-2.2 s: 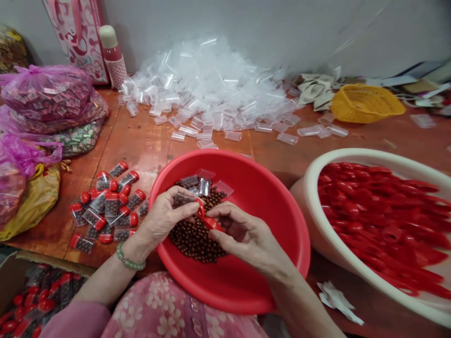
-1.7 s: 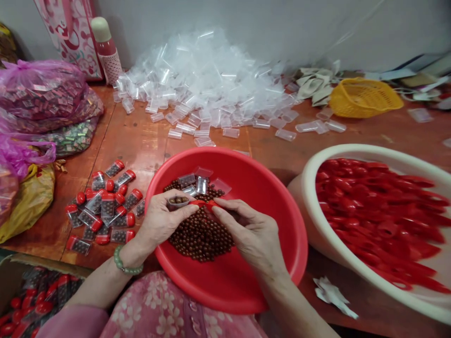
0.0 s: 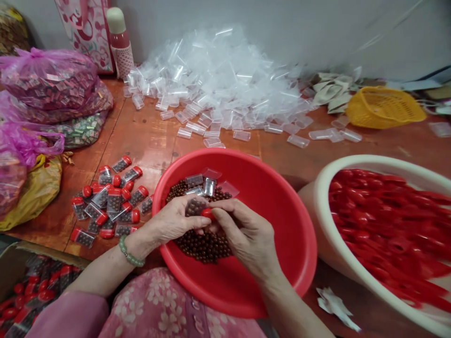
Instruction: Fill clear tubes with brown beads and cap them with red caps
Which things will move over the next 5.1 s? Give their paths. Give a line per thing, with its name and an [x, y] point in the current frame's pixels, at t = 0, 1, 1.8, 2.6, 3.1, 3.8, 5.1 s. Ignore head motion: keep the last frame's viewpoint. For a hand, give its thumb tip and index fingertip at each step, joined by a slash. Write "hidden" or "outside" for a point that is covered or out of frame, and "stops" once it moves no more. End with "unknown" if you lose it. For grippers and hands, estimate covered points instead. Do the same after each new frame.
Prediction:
red cap: [206, 213] [208, 185] [204, 194] [200, 203] [205, 201] [203, 200] hidden
left hand: [223, 222]/[213, 211] [204, 220]/[220, 203] [216, 214]/[218, 214] [210, 218]/[212, 215] [212, 219]/[221, 211] [221, 212]/[220, 210] unknown
right hand: [213, 210]/[207, 211] [210, 188]/[208, 183] [207, 198]/[206, 191] [190, 223]/[195, 196] [207, 206]/[201, 201] [192, 221]/[200, 187] [186, 233]/[186, 204]

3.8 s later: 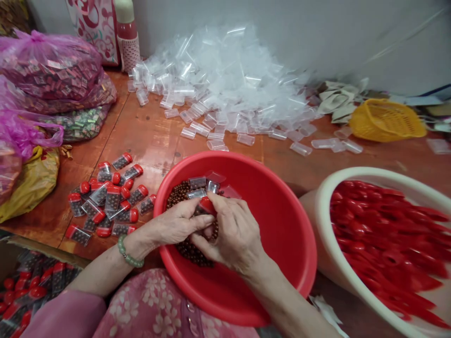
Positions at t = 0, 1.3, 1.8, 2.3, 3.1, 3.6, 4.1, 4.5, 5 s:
handful of red caps: hidden hidden hidden hidden [389, 216] outside [286, 227] [240, 217] [247, 208]
clear tube with brown beads: hidden hidden hidden hidden hidden hidden [215, 206] [220, 210] [201, 208]
right hand: [193, 225]/[206, 191] [188, 237]/[190, 208] [380, 229]/[366, 219] unknown

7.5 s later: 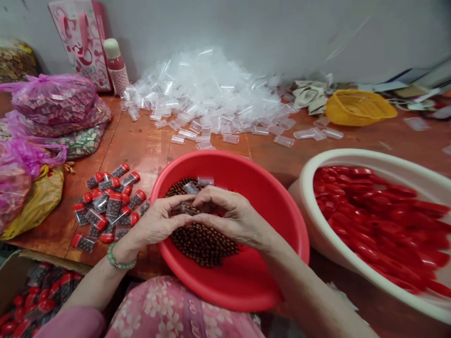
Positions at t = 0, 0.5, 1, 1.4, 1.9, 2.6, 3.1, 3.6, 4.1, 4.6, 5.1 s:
clear tube with brown beads: [189, 207] [188, 205] [188, 203] [192, 200] [181, 199] [184, 203] [190, 202] stops
red cap: hidden hidden hidden hidden hidden [254, 176] [245, 193] [229, 206] [208, 202] [196, 184] [195, 190]
left hand: [196, 219]/[203, 195] [196, 215]/[205, 199] [195, 216]/[198, 206] [201, 212]/[204, 204] [194, 212]/[195, 196] [196, 223]/[200, 198] [204, 217]/[203, 199] [206, 213]/[204, 198] [206, 212]/[211, 201] [200, 214]/[210, 203] [202, 211]/[206, 199]
right hand: [192, 216]/[194, 211] [192, 214]/[186, 201] [229, 201]/[222, 199] [227, 212]/[222, 215] [215, 212]/[212, 212] [244, 185]/[247, 177] [243, 194]/[250, 192] [226, 210]/[228, 203] [211, 205]/[205, 198] [197, 183]/[196, 182] [198, 190]/[197, 189]

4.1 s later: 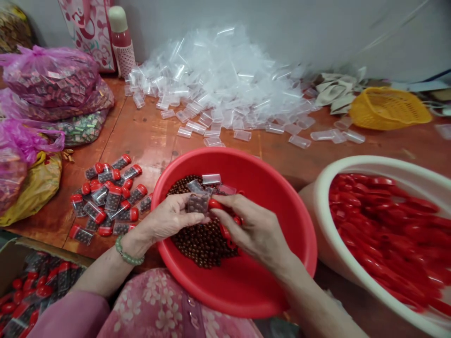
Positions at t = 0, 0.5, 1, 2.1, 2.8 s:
red cap: [215, 205] [205, 185] [202, 192] [198, 190] [195, 190]
left hand: [214, 217]/[218, 204] [207, 219]/[218, 206] [207, 213]/[213, 200] [205, 208]/[213, 201] [207, 203]/[204, 207]
right hand: [218, 208]/[212, 200] [206, 185]/[205, 183] [206, 192]/[205, 190] [202, 190]/[207, 191] [184, 218]/[193, 183]

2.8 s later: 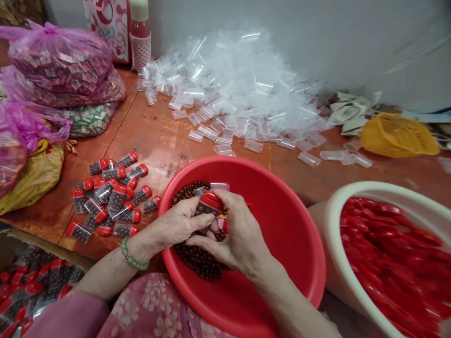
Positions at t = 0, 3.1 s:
left hand: [227, 218]/[219, 219] [203, 224]/[202, 191]
right hand: [194, 228]/[210, 192] [210, 224]/[205, 212]

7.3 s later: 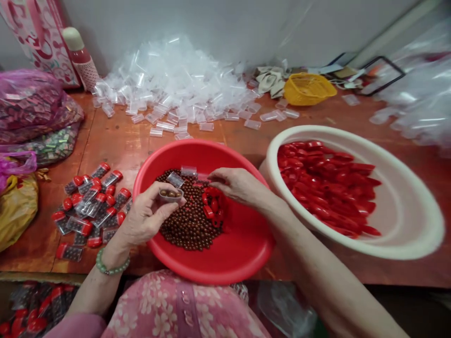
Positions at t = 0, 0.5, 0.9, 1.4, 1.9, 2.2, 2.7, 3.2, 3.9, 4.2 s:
empty clear tube: [189, 172] [189, 172] [188, 173] [188, 171] [184, 185] [184, 186] hidden hidden hidden [187, 171]
left hand: [178, 202]/[179, 195] [187, 203]/[183, 189] [180, 202]/[180, 185] [165, 186]/[178, 180] [182, 206]/[189, 182] [183, 206]/[186, 194] [181, 211]/[186, 195] [163, 214]/[185, 190] [173, 204]/[184, 185] [168, 201]/[182, 182]
right hand: [210, 182]/[206, 183] [202, 181]/[199, 178] [200, 182]/[202, 179] [201, 175]/[199, 172] [171, 205]/[168, 191] [173, 206]/[187, 199] [174, 201]/[181, 196] [175, 200]/[166, 191] [182, 193]/[172, 182] [187, 204]/[185, 202]

